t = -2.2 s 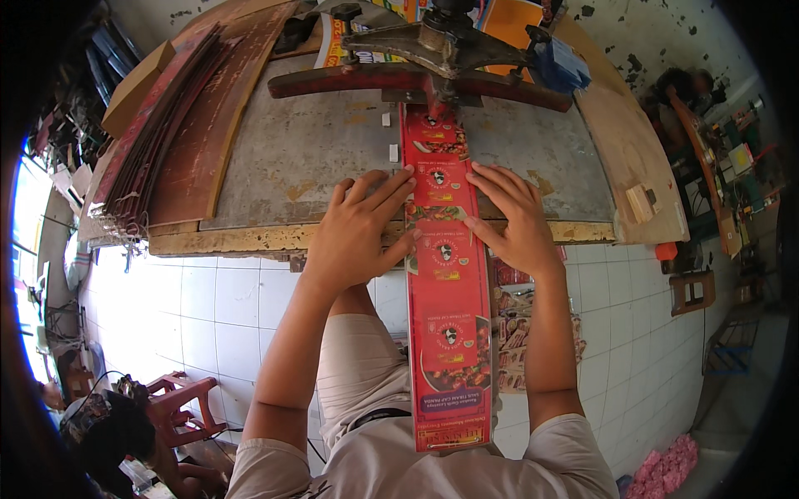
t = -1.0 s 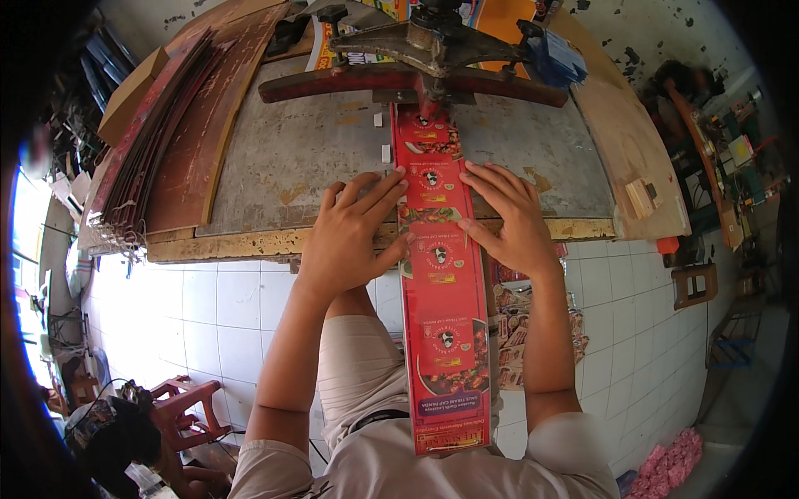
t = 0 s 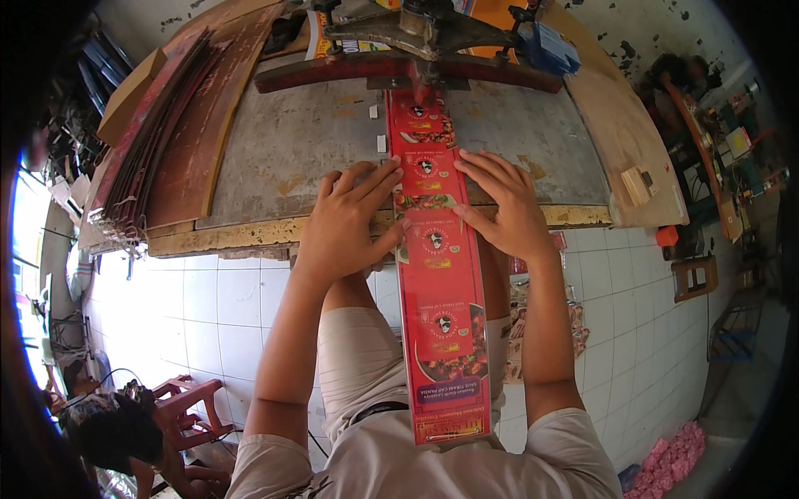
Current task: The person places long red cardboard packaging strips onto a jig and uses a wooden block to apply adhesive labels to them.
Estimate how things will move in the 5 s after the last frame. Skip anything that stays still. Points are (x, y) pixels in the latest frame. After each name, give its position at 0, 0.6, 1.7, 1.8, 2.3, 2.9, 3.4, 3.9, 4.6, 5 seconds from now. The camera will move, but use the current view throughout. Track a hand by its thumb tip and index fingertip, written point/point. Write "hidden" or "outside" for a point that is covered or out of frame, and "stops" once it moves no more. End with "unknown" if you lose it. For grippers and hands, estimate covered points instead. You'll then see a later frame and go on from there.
wooden block: (637, 186) (637, 186) (634, 182) (636, 182) (534, 173) (518, 170) stops
right hand: (456, 210)/(461, 165) (456, 210)/(461, 165) (632, 192)/(637, 177) (633, 191)/(638, 177) (540, 223)/(540, 199) (548, 191)/(551, 173) (566, 158)/(572, 145) (589, 162)/(594, 150) (544, 155)/(530, 142) (528, 151)/(511, 141)

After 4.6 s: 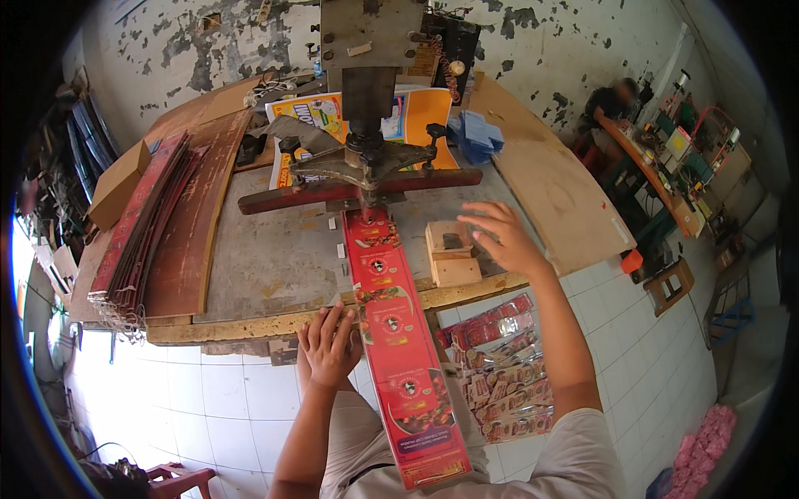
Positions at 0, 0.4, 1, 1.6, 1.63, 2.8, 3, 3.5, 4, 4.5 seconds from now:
wooden block: (453, 253) (453, 253) (453, 253) (453, 253) (453, 253) (453, 253) (453, 253) (452, 252) (436, 270) (374, 244)
left hand: (349, 331)/(349, 313) (350, 331)/(349, 312) (352, 331)/(348, 312) (351, 332)/(347, 312) (350, 332)/(347, 312) (351, 332)/(346, 311) (351, 332)/(345, 311) (359, 338)/(361, 306) (371, 330)/(376, 305) (372, 328)/(378, 303)
right hand: (475, 235)/(462, 226) (461, 235)/(446, 230) (450, 251)/(444, 230) (448, 251)/(444, 233) (448, 250)/(444, 233) (447, 251)/(444, 234) (447, 251)/(443, 234) (459, 290)/(461, 265) (449, 313)/(448, 284) (384, 275)/(380, 252)

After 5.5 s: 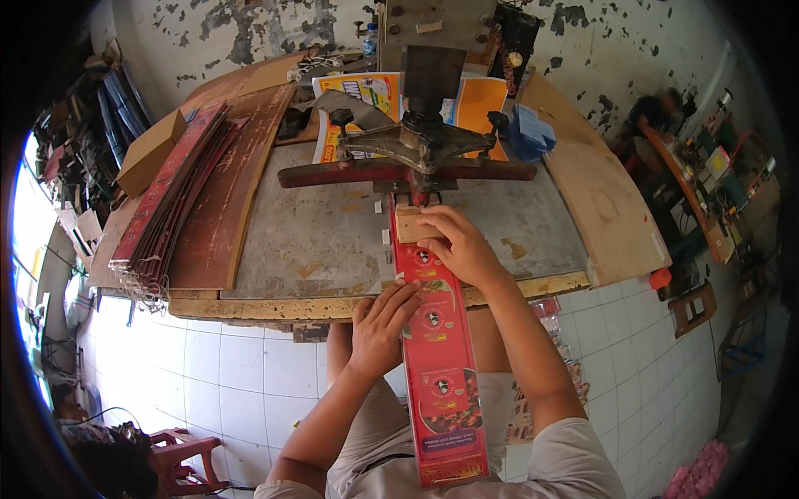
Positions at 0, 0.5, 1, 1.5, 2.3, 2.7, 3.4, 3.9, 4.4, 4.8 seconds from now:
wooden block: (417, 223) (420, 222) (415, 221) (417, 222) (595, 234) (611, 235) stops
left hand: (405, 321)/(419, 298) (408, 317)/(417, 298) (403, 317)/(413, 298) (399, 314)/(411, 294) (360, 326)/(349, 303) (363, 327)/(350, 305) (362, 327)/(349, 309) (366, 327)/(353, 307) (372, 328)/(360, 305) (374, 330)/(363, 303)
right hand: (421, 245)/(423, 221) (422, 244)/(438, 220) (425, 243)/(451, 235) (425, 244)/(445, 227) (591, 255)/(605, 250) (592, 254)/(609, 246) (538, 295)/(538, 271) (539, 295)/(541, 272) (495, 345)/(501, 319) (476, 384)/(485, 344)

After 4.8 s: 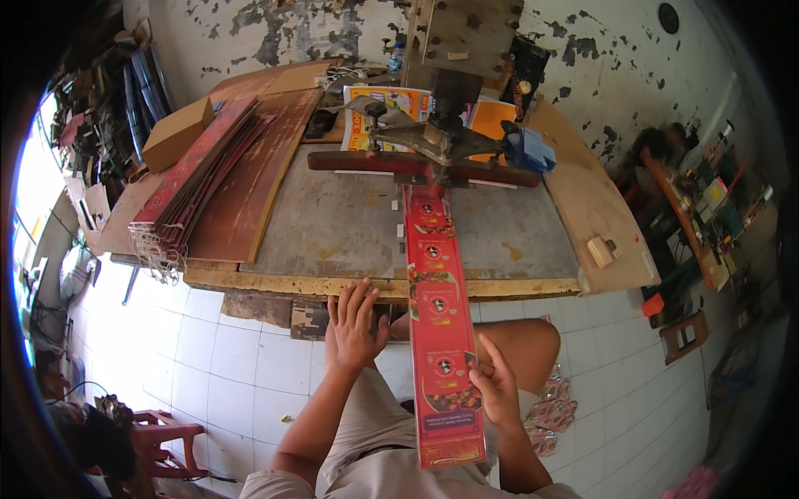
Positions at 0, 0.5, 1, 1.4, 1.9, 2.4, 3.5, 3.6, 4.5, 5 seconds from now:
long red printed packaging strip: (441, 316) (438, 274) stops
left hand: (379, 319)/(373, 290) (403, 292)/(401, 262) (412, 299)/(407, 265) stops
right hand: (471, 372)/(482, 337) (464, 316)/(468, 291) (460, 315)/(466, 287) (461, 312)/(467, 287) (462, 311)/(467, 287) (465, 308)/(469, 287) (463, 278)/(463, 258) stops

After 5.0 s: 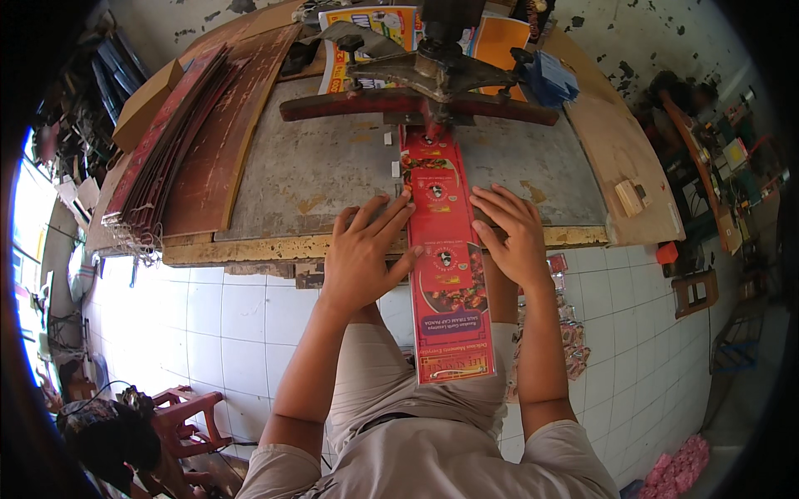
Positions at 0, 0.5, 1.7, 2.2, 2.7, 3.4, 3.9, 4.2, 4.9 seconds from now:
small clear adhesive label: hidden hidden hidden hidden hidden (592, 154) (489, 261) (487, 260) (493, 182)
left hand: (415, 249)/(408, 206) (415, 247)/(404, 207) (412, 249)/(405, 208) (413, 250)/(406, 208) (416, 249)/(409, 208) (410, 247)/(403, 206) (503, 268)/(475, 250) (502, 273)/(475, 253) (489, 182)/(484, 179)
right hand: (475, 224)/(474, 200) (493, 217)/(495, 193) (568, 180)/(573, 171) (579, 172)/(574, 168) (594, 169)/(592, 163) (597, 167)/(594, 156) (509, 289)/(506, 246) (521, 258)/(499, 257) (625, 191)/(634, 185)

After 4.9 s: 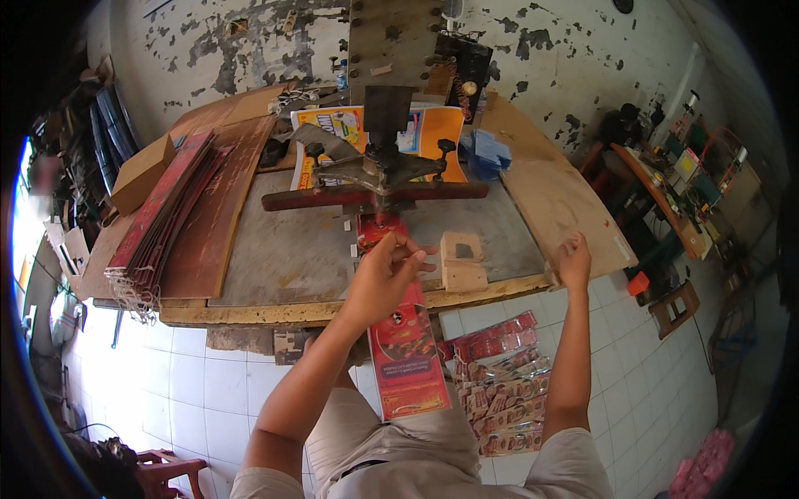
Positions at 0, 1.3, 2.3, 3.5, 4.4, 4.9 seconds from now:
wooden block: (463, 261) (463, 261) (463, 261) (432, 282) (375, 237) (375, 237)
small clear adhesive label: (422, 253) hidden (450, 246) hidden hidden hidden
left hand: (418, 253)/(415, 252) (426, 257)/(418, 220) (432, 262)/(434, 251) (369, 316)/(362, 285) stops
right hand: (557, 237)/(566, 229) (488, 252)/(493, 247) (472, 260)/(467, 248) (446, 325)/(441, 296) (381, 262)/(376, 239) (385, 262)/(381, 244)

